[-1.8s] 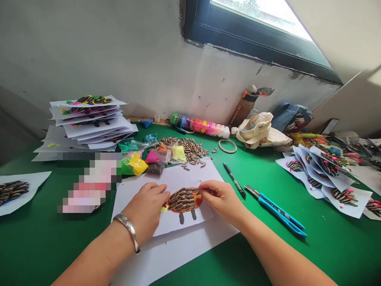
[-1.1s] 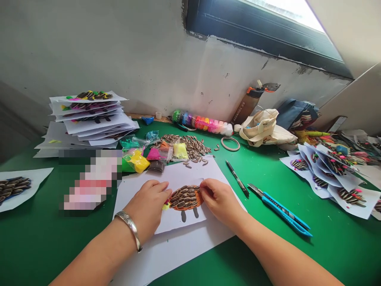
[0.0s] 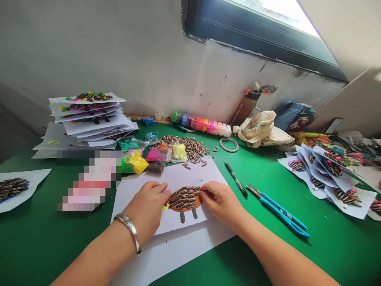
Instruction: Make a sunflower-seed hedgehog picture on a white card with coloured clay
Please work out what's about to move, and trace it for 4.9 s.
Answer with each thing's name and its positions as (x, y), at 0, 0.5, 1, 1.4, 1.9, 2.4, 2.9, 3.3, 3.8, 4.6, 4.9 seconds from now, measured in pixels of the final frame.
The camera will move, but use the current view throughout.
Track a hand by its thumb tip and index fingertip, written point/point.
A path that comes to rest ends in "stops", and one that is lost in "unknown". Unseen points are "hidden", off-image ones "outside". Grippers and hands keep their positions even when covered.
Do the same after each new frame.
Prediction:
striped sunflower seed: hidden hidden (203, 167) (204, 193) (199, 197) (196, 198) (200, 198) (199, 196) (197, 198) (197, 198) hidden
striped sunflower seed: hidden hidden hidden hidden hidden hidden hidden hidden hidden (205, 164) (203, 196)
right hand: (204, 193)/(201, 198) (207, 187)/(202, 191) (208, 169)/(202, 170) (212, 192)/(205, 193) (207, 198)/(197, 198) (202, 198)/(193, 200) (207, 197)/(202, 201) (205, 198)/(199, 200) (210, 167)/(203, 167) (211, 170)/(204, 167) (210, 198)/(202, 200)

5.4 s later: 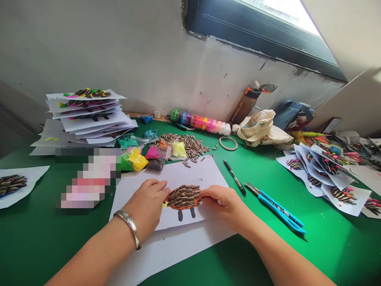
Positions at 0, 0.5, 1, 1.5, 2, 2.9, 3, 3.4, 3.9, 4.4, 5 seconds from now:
right hand: (207, 199)/(194, 199) (204, 201)/(195, 203) (207, 203)/(202, 204) (207, 203)/(198, 205) (213, 181)/(208, 184) (212, 185)/(205, 186) (212, 192)/(204, 193) (212, 193)/(203, 193) (211, 190)/(203, 191) (204, 191)/(198, 193) (207, 189)/(201, 193)

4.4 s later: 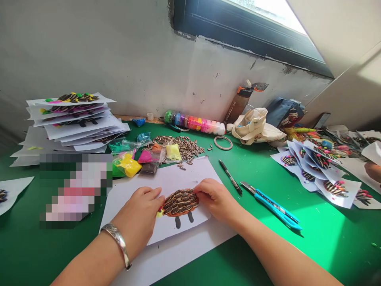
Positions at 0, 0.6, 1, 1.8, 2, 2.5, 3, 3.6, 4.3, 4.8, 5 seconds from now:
striped sunflower seed: hidden hidden hidden (180, 168) (185, 174) (201, 196) (198, 197) (200, 195) (197, 197) stops
right hand: (200, 194)/(194, 196) (203, 192)/(197, 196) (204, 190)/(193, 186) (187, 168)/(182, 171) (183, 170)/(178, 173) (208, 196)/(202, 194) (206, 197)/(196, 197) (206, 196)/(199, 192) (204, 198)/(200, 203) (210, 187)/(206, 189) (209, 184)/(205, 186)

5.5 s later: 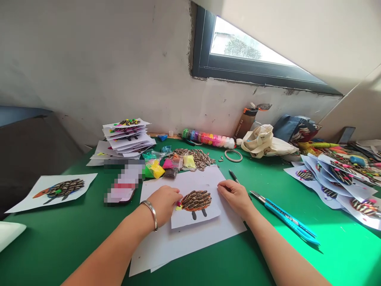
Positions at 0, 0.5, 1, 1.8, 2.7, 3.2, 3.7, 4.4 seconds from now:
bag of green clay: (148, 172) (148, 172) (148, 172) (148, 172) (180, 187) (181, 189) (181, 189) (181, 191)
left hand: (173, 200)/(181, 203) (173, 187)/(180, 185) (158, 175)/(161, 172) (175, 187)/(183, 185) (190, 183)/(186, 187) (192, 188)/(190, 192) (183, 175)/(186, 186) (189, 180)/(188, 187)
right hand: (221, 186)/(218, 188) (221, 187)/(217, 189) (222, 191)/(217, 191) (157, 164)/(160, 164) (195, 185)/(196, 185) (192, 189)/(197, 194) (187, 199)/(180, 184) (189, 201)/(189, 206)

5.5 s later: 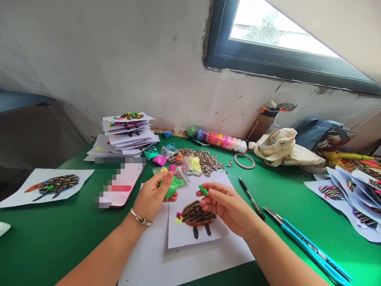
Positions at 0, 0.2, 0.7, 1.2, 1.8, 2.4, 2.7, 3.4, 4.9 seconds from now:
bag of green clay: (174, 184) (172, 179) (172, 177) (174, 180) (166, 181) stops
small piece of green clay: (204, 191) (206, 188) (209, 189) (209, 193) (206, 203) (198, 204) (197, 205) stops
left hand: (174, 173)/(176, 174) (176, 176)/(171, 167) (176, 182)/(174, 169) (173, 184)/(174, 170) (181, 189)/(179, 173) (203, 202)/(202, 212) (201, 203)/(200, 215) (202, 206)/(199, 217) (198, 209)/(194, 216)
right hand: (209, 191)/(203, 187) (211, 192)/(205, 186) (215, 188)/(211, 188) (211, 189)/(212, 189) (207, 191)/(209, 195) (200, 207)/(197, 204) (199, 208)/(196, 209) (202, 210)/(198, 211) (201, 210)/(197, 217)

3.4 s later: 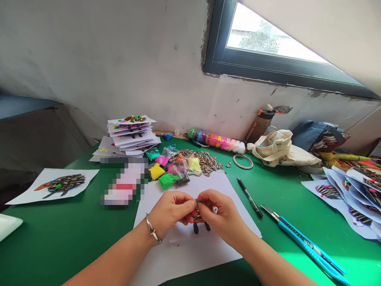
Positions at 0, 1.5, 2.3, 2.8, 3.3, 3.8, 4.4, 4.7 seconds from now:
left hand: (201, 202)/(198, 212) (198, 205)/(194, 211) (192, 193)/(185, 202) (191, 191)/(184, 201) (191, 189)/(184, 201) (192, 189)/(186, 199) (174, 183)/(177, 179) (124, 187)/(131, 182)
right hand: (201, 206)/(198, 207) (200, 206)/(197, 213) (206, 191)/(208, 199) (207, 191)/(210, 198) (210, 189)/(213, 199) (212, 188)/(211, 193) (213, 190)/(207, 186) (212, 191)/(205, 190)

